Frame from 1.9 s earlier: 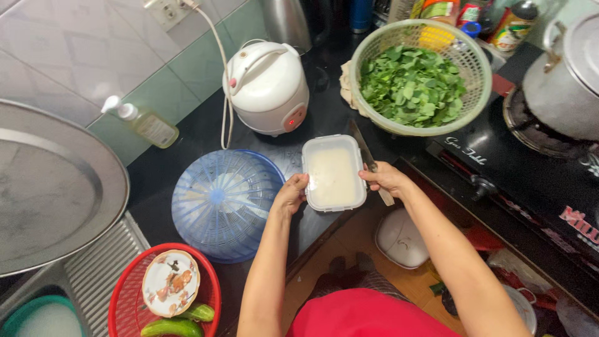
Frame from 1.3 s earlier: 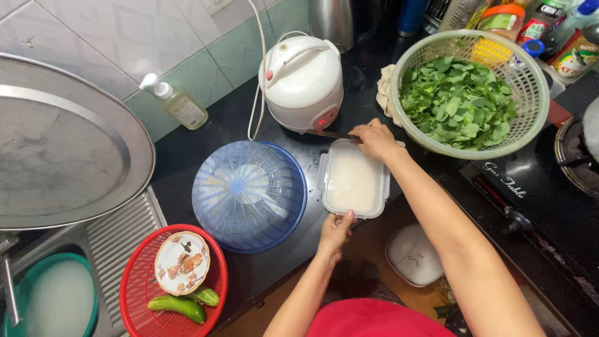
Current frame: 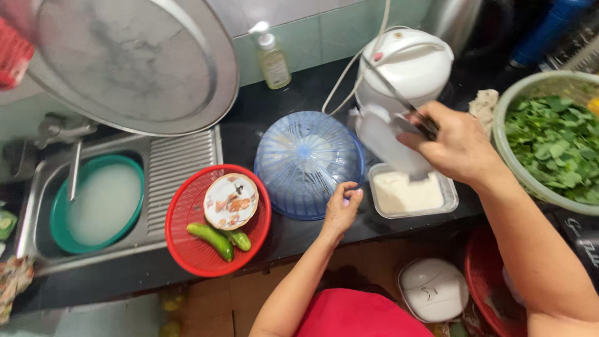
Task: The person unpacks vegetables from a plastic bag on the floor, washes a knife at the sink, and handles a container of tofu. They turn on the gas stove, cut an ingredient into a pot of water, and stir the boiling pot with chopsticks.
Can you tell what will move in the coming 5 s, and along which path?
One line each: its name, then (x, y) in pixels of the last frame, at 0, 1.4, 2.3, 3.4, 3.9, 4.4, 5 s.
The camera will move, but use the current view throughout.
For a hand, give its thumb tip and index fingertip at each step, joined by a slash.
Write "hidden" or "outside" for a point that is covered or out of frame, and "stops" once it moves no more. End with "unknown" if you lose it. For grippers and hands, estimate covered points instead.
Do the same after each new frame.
clear clip-on container lid: (391, 140) (326, 135) stops
kitchen knife with wooden handle: (401, 98) (183, 239) (189, 203) (164, 210) stops
small purple shallot: (346, 200) (117, 164) hidden hidden hidden hidden outside
left hand: (360, 192)/(356, 186) (122, 147)/(125, 144) outside outside outside outside outside
right hand: (405, 141)/(418, 127) (215, 248)/(202, 232) (201, 231)/(201, 219) (130, 146)/(132, 138) outside outside outside

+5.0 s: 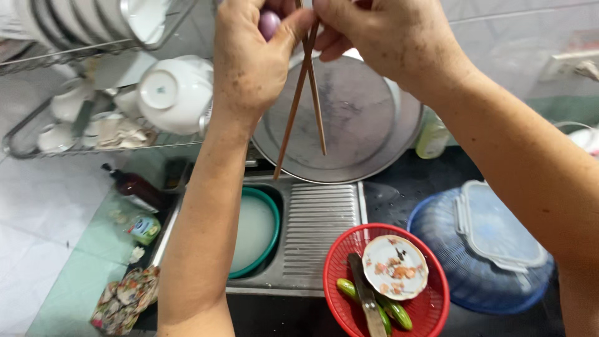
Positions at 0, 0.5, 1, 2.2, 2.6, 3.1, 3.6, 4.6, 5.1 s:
small purple shallot: (270, 24) (479, 153) (582, 303) hidden hidden hidden hidden hidden hidden
pair of wooden chopsticks: (307, 80) (494, 213) outside hidden hidden hidden hidden hidden hidden
left hand: (309, 15)/(295, 8) (517, 166)/(523, 145) outside outside outside unknown
right hand: (324, 2)/(319, 13) (538, 148)/(565, 127) outside unknown

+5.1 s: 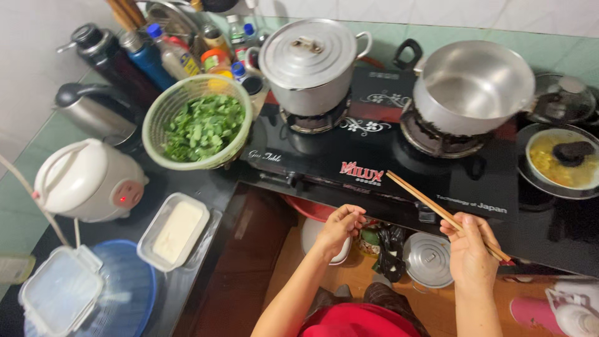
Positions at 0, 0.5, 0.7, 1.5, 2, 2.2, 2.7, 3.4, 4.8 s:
small purple shallot: hidden hidden hidden hidden hidden hidden hidden (371, 163) (395, 193)
pair of wooden chopsticks: (448, 217) (523, 230) (562, 237) outside outside (566, 163) (583, 117) outside outside
open aluminium pot with black handles: (474, 87) (474, 87) (474, 87) (474, 87) (474, 87) (474, 87) (466, 97) (463, 101) (463, 101)
black frying pan: outside outside outside outside outside outside outside outside (582, 254)
left hand: (356, 213)/(361, 213) (354, 172)/(357, 169) (380, 186)/(384, 183) (381, 155)/(385, 151) (384, 93)/(378, 85) (382, 79)/(372, 71) (379, 80)/(376, 79) (374, 147)/(372, 140) (401, 179)/(404, 173)
right hand: (469, 218)/(462, 216) outside (406, 230)/(397, 216) outside outside (548, 132)/(553, 124) (558, 116)/(571, 107) outside (482, 309)/(531, 310)

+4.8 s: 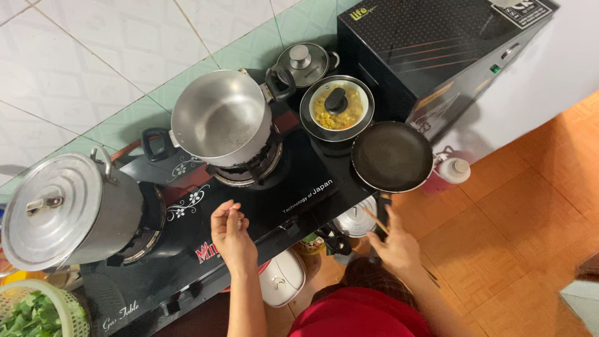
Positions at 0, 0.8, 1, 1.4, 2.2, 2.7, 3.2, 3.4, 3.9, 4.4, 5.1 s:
pair of wooden chopsticks: (398, 243) (362, 170) (333, 109) (309, 87) (325, 91) (343, 155) (254, 252) (252, 220) (263, 230) (264, 233) (299, 148)
left hand: (233, 209)/(230, 204) (196, 197)/(190, 190) (171, 170)/(157, 162) (155, 146)/(153, 141) (184, 183)/(173, 181) (279, 207)/(274, 201) (291, 171)/(287, 163) (294, 171)/(290, 162) (297, 174)/(293, 163) (300, 176)/(295, 164) (149, 168)/(139, 165)
right hand: (370, 234)/(393, 205) (349, 170)/(353, 151) (317, 112)/(320, 97) (281, 76)/(283, 74) (306, 72)/(303, 64) (365, 118)/(345, 133) (269, 252)/(256, 255) (265, 223)/(252, 220) (268, 230)/(259, 232) (269, 232)/(260, 236) (294, 33)/(290, 27)

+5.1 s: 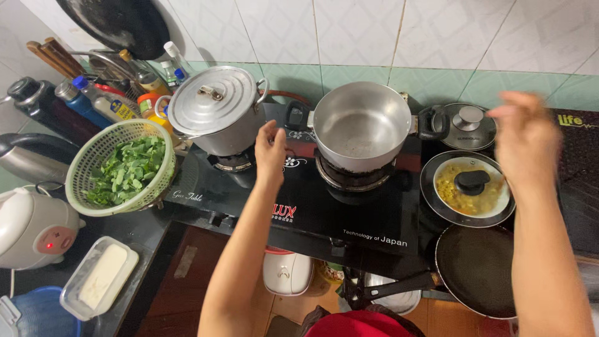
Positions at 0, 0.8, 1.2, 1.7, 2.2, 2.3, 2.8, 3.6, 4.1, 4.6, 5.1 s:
small purple shallot: hidden (291, 162) (296, 166) (304, 170) (312, 175) (314, 176) hidden hidden (270, 186) hidden hidden
pair of wooden chopsticks: (411, 213) (543, 158) outside outside outside outside (464, 95) (447, 100) (476, 94) (248, 166) (129, 222)
open aluminium pot with black handles: (362, 125) (399, 136) (499, 188) (581, 247) (502, 168) (463, 135) (365, 126) (360, 128) (352, 120) hidden hidden
left hand: (283, 130)/(279, 121) (311, 163)/(304, 154) (372, 206)/(369, 195) (394, 223)/(410, 224) (351, 190)/(350, 182) (335, 175)/(328, 166) (290, 136)/(292, 126) (289, 134)/(288, 124) (267, 171)/(269, 165) (187, 226)/(186, 221) (108, 301)/(94, 304)
right hand: (502, 115)/(500, 105) (493, 162)/(517, 144) outside outside outside (591, 180)/outside (445, 107)/(452, 91) (433, 106)/(442, 95) (442, 76)/(436, 65) (233, 140)/(236, 146) (129, 207)/(131, 213)

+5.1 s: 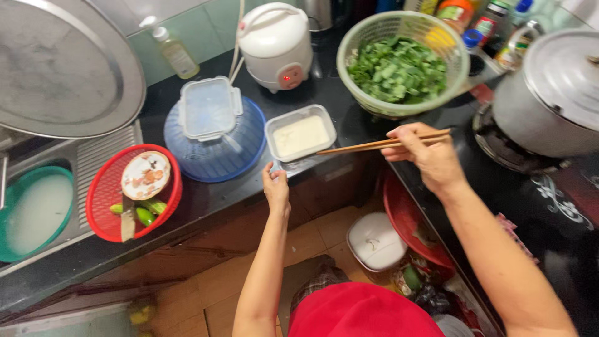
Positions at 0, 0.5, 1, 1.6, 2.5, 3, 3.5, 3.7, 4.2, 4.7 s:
pair of wooden chopsticks: (386, 143) (328, 138) (318, 143) (309, 152) (306, 153) (310, 156) (307, 152) (296, 154) (317, 149) (308, 149)
left hand: (284, 167)/(274, 159) (285, 160)/(270, 146) (289, 160)/(273, 143) stops
right hand: (403, 132)/(394, 136) (337, 128)/(332, 134) (325, 139)/(323, 141) (316, 151)/(312, 150) (313, 154)/(311, 152) (321, 161)/(318, 156) (315, 155)/(314, 150) (301, 157)/(301, 151) (329, 150)/(325, 148) (315, 153)/(314, 151)

